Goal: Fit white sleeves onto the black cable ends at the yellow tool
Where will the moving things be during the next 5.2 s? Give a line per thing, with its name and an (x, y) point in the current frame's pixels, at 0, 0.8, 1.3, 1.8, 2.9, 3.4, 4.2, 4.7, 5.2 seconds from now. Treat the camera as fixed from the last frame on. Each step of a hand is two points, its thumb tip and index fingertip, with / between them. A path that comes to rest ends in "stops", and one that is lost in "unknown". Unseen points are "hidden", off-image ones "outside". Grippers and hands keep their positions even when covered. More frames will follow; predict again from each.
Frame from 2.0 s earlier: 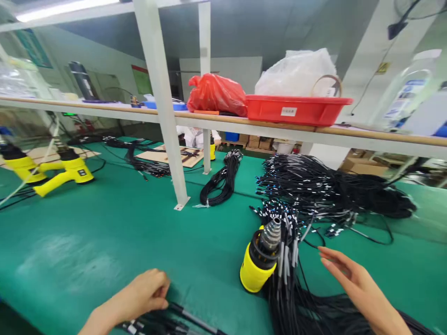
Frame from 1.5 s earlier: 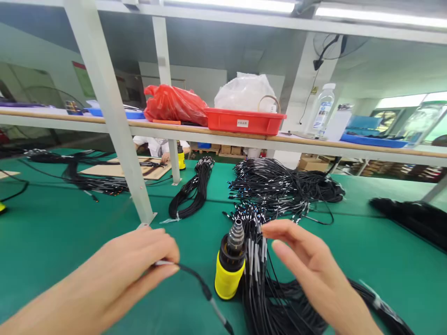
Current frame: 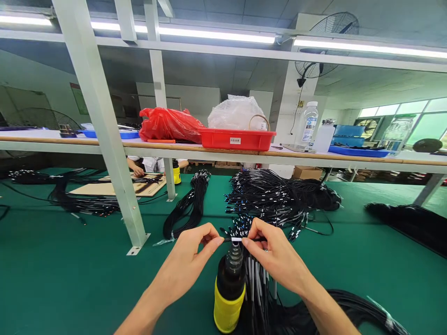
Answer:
left hand: (224, 233)/(218, 250) (224, 233)/(217, 252) (223, 231)/(214, 256) (225, 235)/(222, 244) (222, 232)/(214, 248) (223, 229)/(210, 259) (225, 233)/(221, 247) (227, 232)/(224, 244) (222, 232)/(216, 250)
right hand: (246, 239)/(254, 246) (247, 239)/(246, 251) (249, 238)/(246, 251) (248, 239)/(246, 246) (245, 240)/(249, 254) (247, 238)/(250, 259) (249, 238)/(246, 252) (250, 236)/(253, 247) (246, 237)/(251, 252)

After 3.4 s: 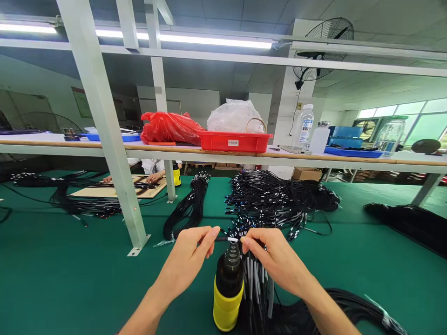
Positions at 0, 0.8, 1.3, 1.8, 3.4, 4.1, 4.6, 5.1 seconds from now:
left hand: (221, 227)/(209, 256) (223, 232)/(219, 245) (224, 231)/(222, 242) (220, 231)/(214, 248) unknown
right hand: (244, 236)/(247, 256) (245, 236)/(243, 250) (247, 234)/(249, 245) (243, 235)/(247, 250) unknown

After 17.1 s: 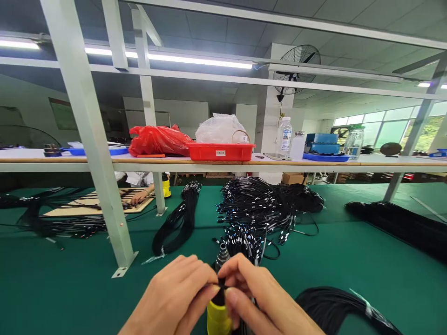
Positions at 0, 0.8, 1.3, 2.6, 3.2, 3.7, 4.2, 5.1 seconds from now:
black cable with white sleeve: (222, 286) (221, 249) (222, 244) (223, 243) (221, 243) (221, 242) (219, 243) (222, 245)
left hand: (213, 291)/(211, 303) (207, 246)/(200, 268) (210, 240)/(206, 257) (212, 239)/(208, 254) (210, 236)/(200, 260) (211, 239)/(210, 243) (208, 239)/(206, 251) (211, 237)/(200, 263)
right hand: (230, 294)/(220, 290) (234, 246)/(243, 252) (233, 242)/(239, 248) (236, 241)/(235, 251) (234, 238)/(232, 251) (236, 242)/(233, 249) (231, 241)/(233, 252) (235, 237)/(241, 261)

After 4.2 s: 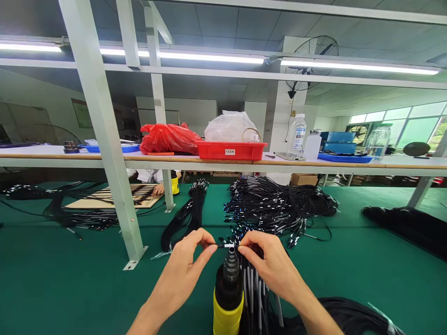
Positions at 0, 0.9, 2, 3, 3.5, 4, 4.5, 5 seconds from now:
black cable with white sleeve: (228, 246) (231, 248) (231, 258) hidden hidden hidden hidden hidden
black cable with white sleeve: hidden hidden hidden hidden hidden (216, 313) (231, 264) (231, 250)
left hand: (216, 242)/(214, 253) (219, 239)/(209, 265) (219, 248)/(208, 273) unknown
right hand: (240, 245)/(242, 256) (244, 241)/(251, 267) (243, 248)/(252, 271) (283, 279)/(280, 269) (290, 269)/(283, 262) (250, 317)/(235, 283) (249, 255)/(254, 270) (242, 247)/(250, 255)

